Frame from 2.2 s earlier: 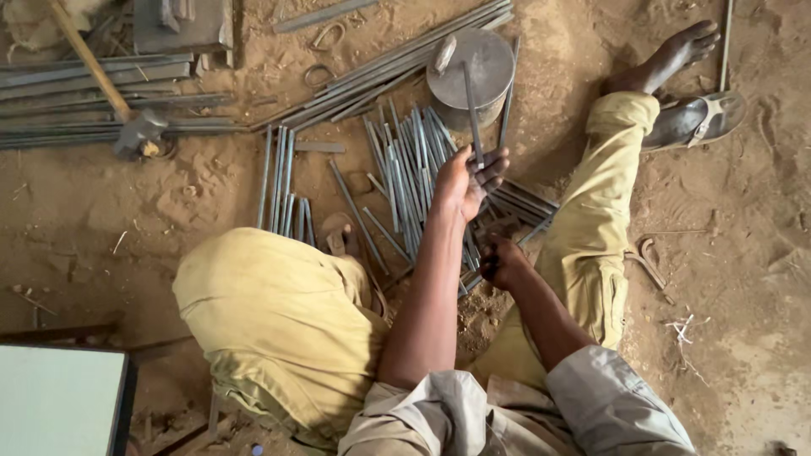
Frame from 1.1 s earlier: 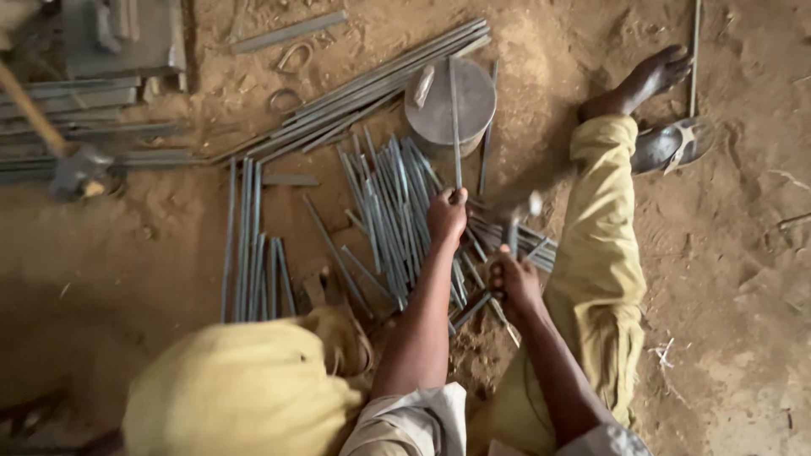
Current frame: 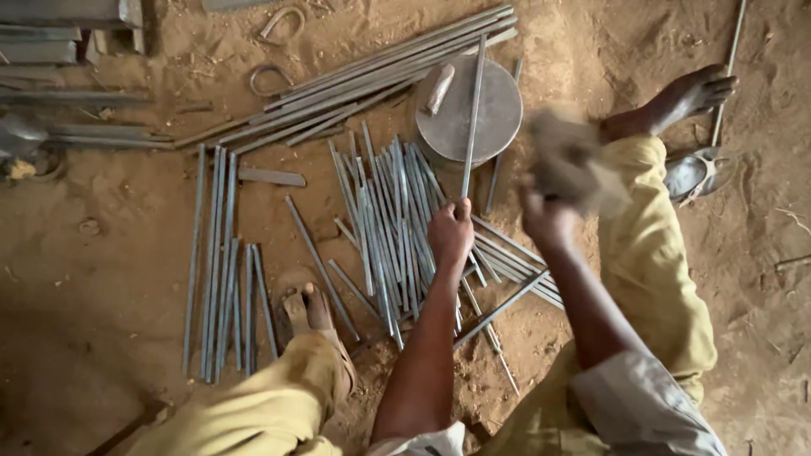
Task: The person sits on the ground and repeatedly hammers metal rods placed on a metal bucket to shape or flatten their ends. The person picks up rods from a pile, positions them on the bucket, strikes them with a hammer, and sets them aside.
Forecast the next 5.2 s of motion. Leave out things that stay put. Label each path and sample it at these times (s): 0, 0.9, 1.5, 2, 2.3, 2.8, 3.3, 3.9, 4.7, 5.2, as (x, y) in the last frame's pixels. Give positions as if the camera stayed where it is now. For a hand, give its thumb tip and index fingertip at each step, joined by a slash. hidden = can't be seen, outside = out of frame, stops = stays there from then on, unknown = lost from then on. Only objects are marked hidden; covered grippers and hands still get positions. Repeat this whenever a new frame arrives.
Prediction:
short-handled hammer: (568, 167) (519, 100) (492, 246) (476, 253) (476, 256) (476, 241) (476, 260) (465, 244) (467, 270) (467, 258)
short metal rod: (474, 122) (465, 126) (485, 153) (491, 166) (493, 166) (502, 167) (484, 56) (458, 157) (491, 216) (490, 206)
left hand: (466, 198)/(461, 214) (463, 203)/(458, 212) (477, 194)/(487, 196) (483, 204)/(501, 200) (487, 206)/(501, 202) (510, 191)/(521, 173) (507, 104)/(458, 37) (479, 195)/(474, 194) (492, 246)/(500, 246) (489, 235)/(496, 237)
right hand: (520, 174)/(528, 172) (510, 163)/(521, 179) (474, 264)/(475, 272) (460, 273)/(472, 264) (459, 275)/(471, 268) (458, 274)/(468, 274) (464, 288)/(473, 275) (454, 281)/(463, 275) (451, 273)/(466, 261) (452, 274)/(465, 263)

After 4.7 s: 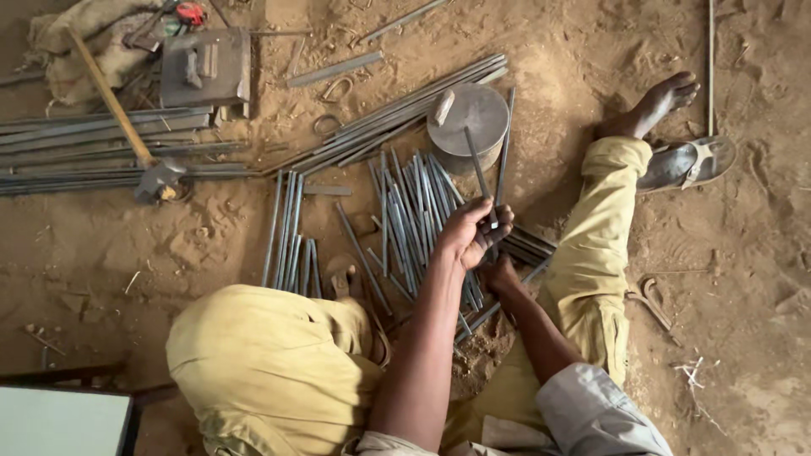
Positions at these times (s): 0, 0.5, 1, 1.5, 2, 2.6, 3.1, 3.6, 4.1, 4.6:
short-handled hammer: (490, 257) (489, 247) (489, 247) (489, 247) (486, 246) (529, 59) (469, 96) (465, 113) (488, 254) (465, 273)
short metal rod: (480, 177) (473, 162) (476, 161) (477, 162) (468, 164) (461, 172) (462, 166) (457, 181) (461, 166) (452, 160)
left hand: (485, 201)/(492, 201) (475, 184)/(482, 186) (480, 181)/(489, 179) (486, 184)/(490, 183) (483, 216)/(479, 219) (464, 221)/(469, 240) (462, 218)/(467, 234) (458, 226)/(464, 243) (464, 204)/(478, 203) (448, 179)/(466, 178)
right hand: (475, 259)/(490, 252) (476, 260)/(489, 253) (477, 260)/(492, 249) (477, 261)/(489, 253) (480, 258)/(484, 251) (511, 110)/(513, 107) (478, 121)/(480, 140) (471, 139)/(486, 161) (477, 271)/(483, 258) (524, 263)/(511, 253)

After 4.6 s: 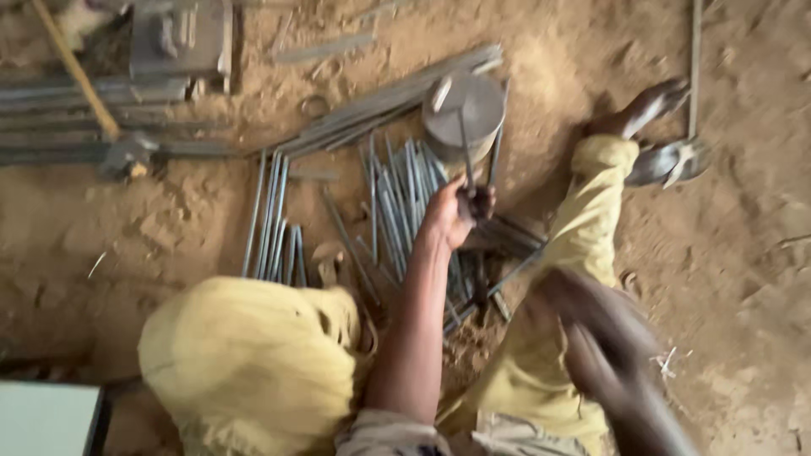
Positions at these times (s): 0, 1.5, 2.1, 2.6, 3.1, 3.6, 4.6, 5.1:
short-handled hammer: (480, 272) (494, 267) (492, 269) (491, 269) (491, 269) (501, 247) (501, 247) (503, 233)
short metal rod: (466, 155) (493, 142) (491, 139) (489, 136) (541, 147) (524, 102) (531, 125) (531, 125)
left hand: (461, 174)/(479, 174) (498, 169)/(496, 168) (487, 167)/(497, 166) (486, 165)/(499, 162) (534, 166)/(533, 177) (536, 145)/(530, 149) (472, 178)/(470, 179) (399, 232)/(398, 236)
right hand: (543, 266)/(528, 255) (474, 293)/(468, 292) (474, 292)/(468, 292) (471, 290)/(468, 290) (468, 291)/(462, 286) (471, 293)/(465, 279) (473, 277)/(466, 278) (513, 243)/(508, 243)

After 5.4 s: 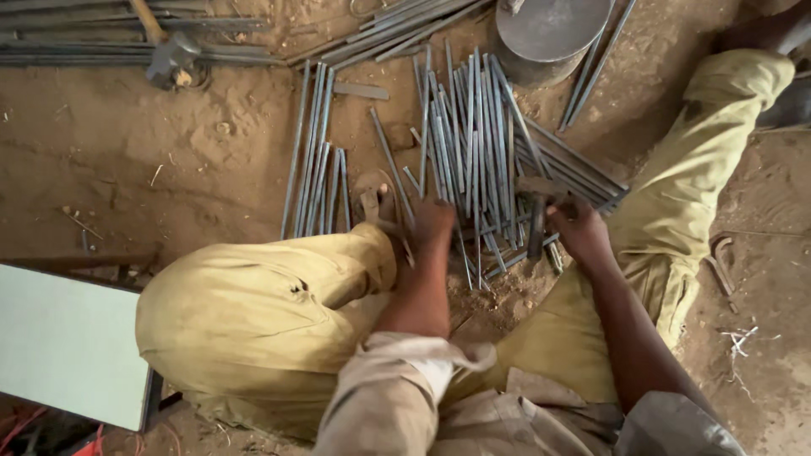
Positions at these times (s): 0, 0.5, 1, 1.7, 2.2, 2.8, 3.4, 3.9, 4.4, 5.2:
short-handled hammer: (539, 206) (535, 210) (529, 213) (541, 232) (543, 225) (545, 238) stops
short metal rod: hidden hidden (482, 190) (565, 98) (556, 97) (557, 92) (558, 91) (563, 89) (568, 92) (547, 120)
left hand: (445, 193)/(438, 196) (477, 238)/(468, 239) (502, 231)/(497, 241) (556, 152)/(567, 154) (545, 141)/(564, 143) (550, 135)/(573, 129) (550, 137)/(578, 127) (554, 135)/(569, 135) (567, 139)/(579, 137) (534, 185)/(545, 187)
right hand: (554, 207)/(561, 203) (543, 205)/(547, 207) (531, 213)/(537, 209) (520, 254)/(520, 233) (524, 245)/(549, 222) (528, 239)/(530, 245) (529, 239)/(532, 245) (527, 241)/(532, 243) (527, 240)/(531, 244) (550, 223)/(545, 232)

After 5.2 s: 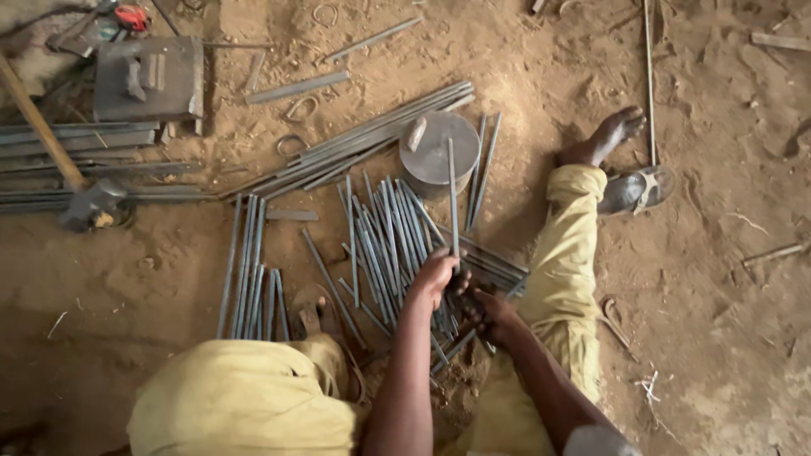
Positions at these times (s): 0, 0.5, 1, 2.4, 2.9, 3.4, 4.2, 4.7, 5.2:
short-handled hammer: (471, 299) (534, 103) (498, 131) (475, 238) (453, 298) (465, 286) (465, 307) (537, 112) (460, 117)
short metal rod: (454, 203) (437, 201) (429, 210) (444, 177) (451, 134) (419, 177) (441, 199) (441, 187) (444, 190)
left hand: (455, 253)/(464, 253) (436, 256)/(439, 272) (423, 267)/(429, 281) (441, 223)/(440, 228) (476, 149)/(463, 135) (438, 198)/(424, 200) (448, 215)/(449, 217) (446, 236)/(448, 233) (445, 243)/(446, 249)
right hand: (473, 284)/(471, 292) (494, 136)/(504, 126) (482, 164)/(483, 172) (474, 262)/(474, 277) (452, 304)/(452, 324) (460, 294)/(461, 315) (463, 294)/(463, 307) (506, 157)/(516, 150) (461, 145)/(465, 158)

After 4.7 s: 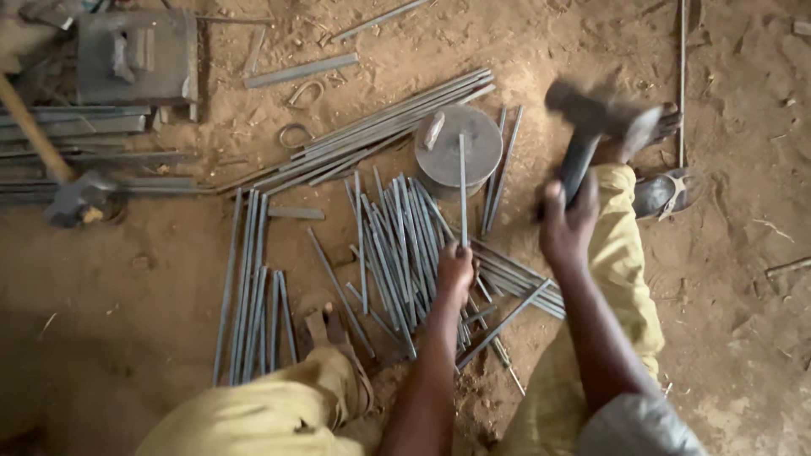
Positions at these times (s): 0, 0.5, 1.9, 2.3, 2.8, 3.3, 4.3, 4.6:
short-handled hammer: (589, 133) (491, 121) (501, 260) (498, 260) (496, 256) (497, 256) (511, 260) (616, 152)
short metal rod: (463, 194) (464, 195) (482, 178) (484, 176) (489, 173) (494, 174) (477, 180) (459, 174)
left hand: (466, 248)/(468, 244) (464, 253)/(463, 259) (482, 203)/(493, 205) (485, 203)/(501, 206) (489, 202)/(494, 203) (498, 200)/(506, 205) (487, 231)/(491, 236) (454, 237)/(454, 246)
right hand: (549, 182)/(559, 173) (491, 153)/(493, 167) (490, 271)/(491, 288) (487, 270)/(487, 289) (484, 271)/(486, 290) (485, 271)/(486, 289) (507, 264)/(507, 273) (559, 187)/(570, 176)

